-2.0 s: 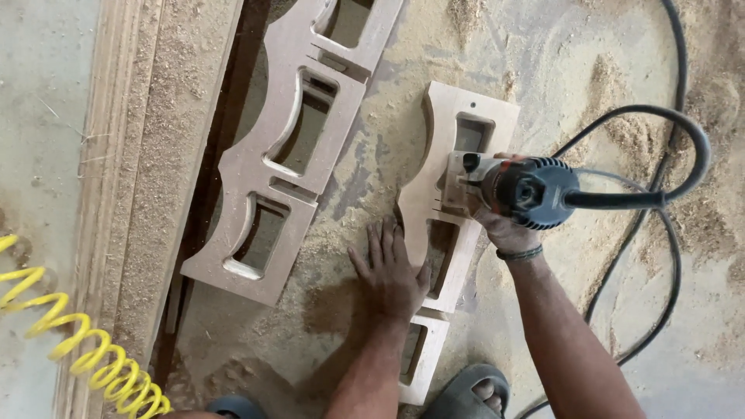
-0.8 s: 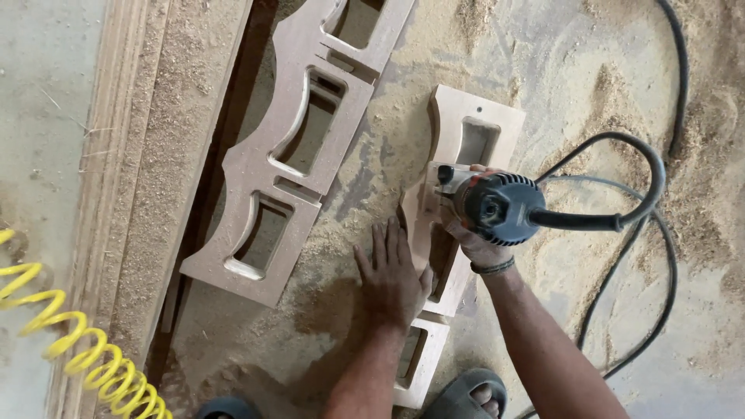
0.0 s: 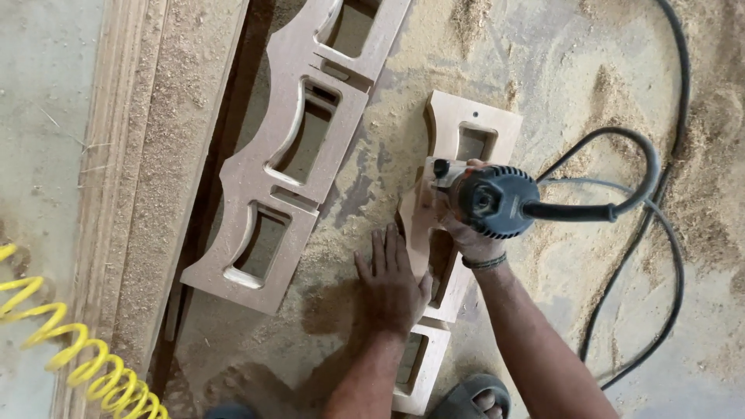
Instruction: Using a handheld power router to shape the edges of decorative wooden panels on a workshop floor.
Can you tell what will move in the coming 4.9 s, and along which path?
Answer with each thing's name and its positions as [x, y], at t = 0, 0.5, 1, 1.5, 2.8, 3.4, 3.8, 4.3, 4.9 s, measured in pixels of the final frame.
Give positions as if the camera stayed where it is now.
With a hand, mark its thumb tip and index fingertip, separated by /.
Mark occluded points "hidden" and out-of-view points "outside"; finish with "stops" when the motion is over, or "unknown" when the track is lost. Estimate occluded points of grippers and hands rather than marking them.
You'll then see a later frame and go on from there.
corded handheld power router: [483, 199] [515, 135] [506, 109] [508, 105] [517, 200] [513, 269] [492, 261] [492, 275] [484, 309]
scalloped wooden panel with three cutouts: [442, 249] [442, 248] [442, 251] [443, 250] [445, 254] [442, 271] [441, 265] [451, 233] [451, 228]
left hand: [425, 271]/[401, 236] [426, 274]/[401, 236] [426, 273]/[401, 236] [425, 270]/[402, 234] [426, 271]/[401, 235] [403, 297]/[385, 253] [425, 339]/[374, 293] [439, 322]/[379, 269] [445, 344]/[377, 288]
right hand: [474, 212]/[503, 191] [478, 205]/[504, 186] [485, 190]/[510, 172] [488, 149]/[516, 126] [484, 200]/[511, 174] [452, 266]/[493, 240] [444, 267]/[460, 264] [446, 281]/[470, 261] [440, 302]/[466, 290]

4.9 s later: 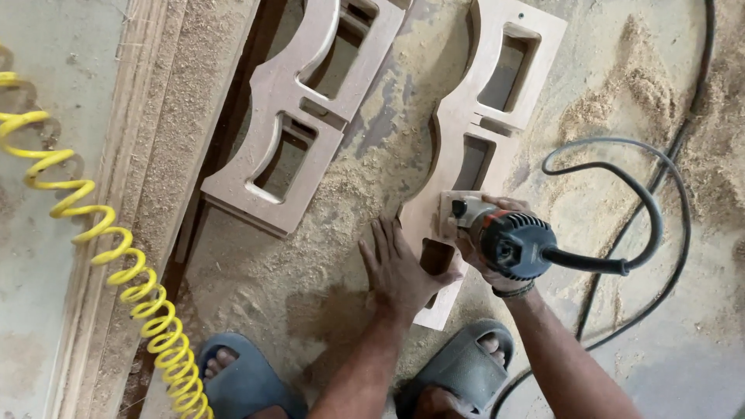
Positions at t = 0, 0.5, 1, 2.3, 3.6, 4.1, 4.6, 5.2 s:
corded handheld power router: [501, 239] [490, 235] [473, 230] [510, 149] [513, 134] [536, 147] [534, 164] [520, 219]
scalloped wooden panel with three cutouts: [471, 163] [472, 162] [474, 160] [474, 160] [480, 161] [481, 159] stops
left hand: [456, 280]/[393, 220] [452, 272]/[394, 220] [451, 275]/[394, 219] [460, 273]/[392, 216] [459, 255]/[430, 195] [460, 253]/[429, 194] [457, 230]/[420, 190] [475, 245]/[424, 191]
right hand: [456, 233]/[483, 220] [443, 245]/[489, 197] [428, 244]/[465, 194] [471, 163]/[508, 115] [463, 133]/[511, 97] [480, 152]/[524, 118] [478, 167]/[520, 135] [475, 212]/[503, 183]

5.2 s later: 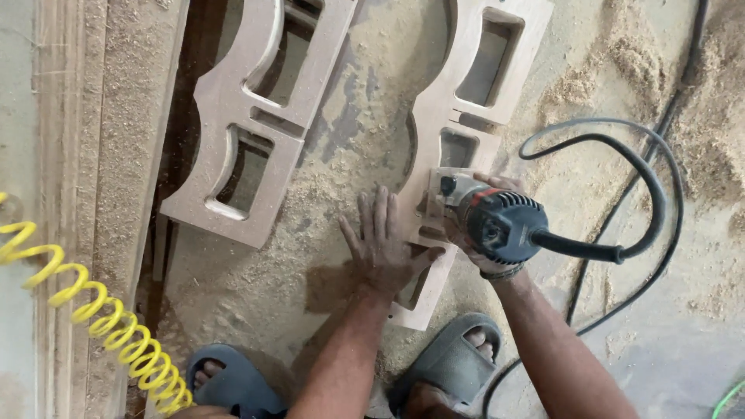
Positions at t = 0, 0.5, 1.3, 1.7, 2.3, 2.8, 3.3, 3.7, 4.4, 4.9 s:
corded handheld power router: [494, 220] [478, 247] [443, 241] [448, 236] [487, 169] [485, 138] [513, 144] [522, 150] [486, 235] [480, 244]
scalloped wooden panel with three cutouts: [455, 159] [453, 161] [453, 162] [452, 164] [453, 163] [453, 165] [454, 163] [454, 164] [454, 165] [457, 178]
left hand: [448, 250]/[393, 196] [436, 252]/[383, 196] [422, 250]/[373, 202] [422, 246]/[375, 202] [439, 254]/[390, 200] [441, 254]/[391, 202] [439, 250]/[389, 200] [439, 248]/[387, 198] [436, 256]/[384, 196] [396, 232]/[371, 190]
right hand: [448, 215]/[474, 183] [439, 251]/[461, 207] [441, 251]/[444, 202] [411, 254]/[446, 197] [429, 181]/[467, 138] [427, 154]/[454, 114] [452, 160]/[485, 124] [459, 162]/[495, 128] [444, 238]/[472, 209] [439, 248]/[477, 209]

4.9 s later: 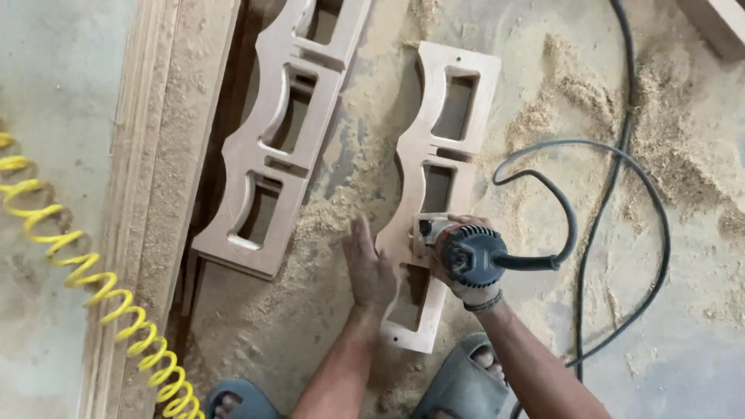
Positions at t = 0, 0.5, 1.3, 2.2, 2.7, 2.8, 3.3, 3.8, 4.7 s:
corded handheld power router: [463, 250] [660, 272] outside [488, 202] [481, 208] [480, 212] [462, 207] [467, 204] hidden
scalloped wooden panel with three cutouts: [436, 196] [427, 204] [429, 265] [426, 244] stops
left hand: [389, 247]/[365, 213] [452, 206]/[469, 201] [412, 242]/[411, 225] [400, 255]/[384, 220] [404, 251]/[386, 223] [406, 251]/[388, 221] [406, 251]/[392, 226] [402, 249]/[389, 227] [403, 250]/[389, 217]
right hand: [429, 258]/[456, 220] [578, 252]/[663, 227] outside [455, 206]/[485, 182] [435, 220]/[467, 185] [434, 217]/[464, 182] [415, 218]/[451, 173] [420, 210]/[457, 168] unknown

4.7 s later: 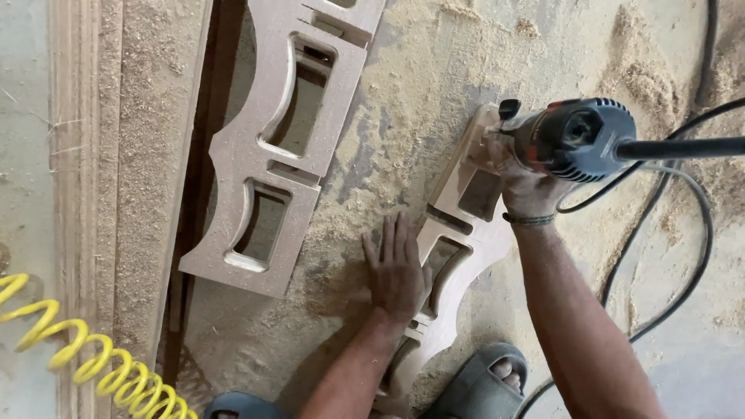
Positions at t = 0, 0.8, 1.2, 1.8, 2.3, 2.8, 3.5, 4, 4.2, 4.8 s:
corded handheld power router: hidden [573, 139] [593, 148] [589, 162] [553, 201] [543, 238] [541, 245] [534, 241] [516, 233] [513, 221]
left hand: [423, 261]/[411, 226] [426, 258]/[427, 224] [425, 256]/[429, 223] [424, 259]/[429, 223] [421, 259]/[427, 221] [420, 261]/[427, 220] [418, 261]/[419, 219] [419, 260]/[411, 221] stops

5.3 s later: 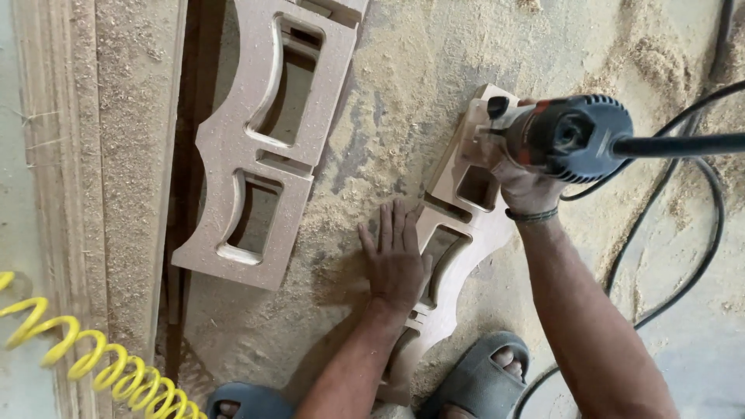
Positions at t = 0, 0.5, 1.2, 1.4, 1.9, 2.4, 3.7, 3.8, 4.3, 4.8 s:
corded handheld power router: [561, 137] [570, 113] [608, 133] [606, 134] [553, 200] [540, 231] [529, 165] [535, 149] [554, 106] [587, 123]
right hand: [482, 136]/[524, 106] [506, 121]/[557, 86] [523, 133]/[565, 116] [516, 136]/[551, 123] [479, 200]/[540, 164] [477, 232]/[523, 199] [447, 201]/[492, 168] [454, 197]/[498, 166] [492, 197]/[528, 177] [511, 151]/[549, 130]

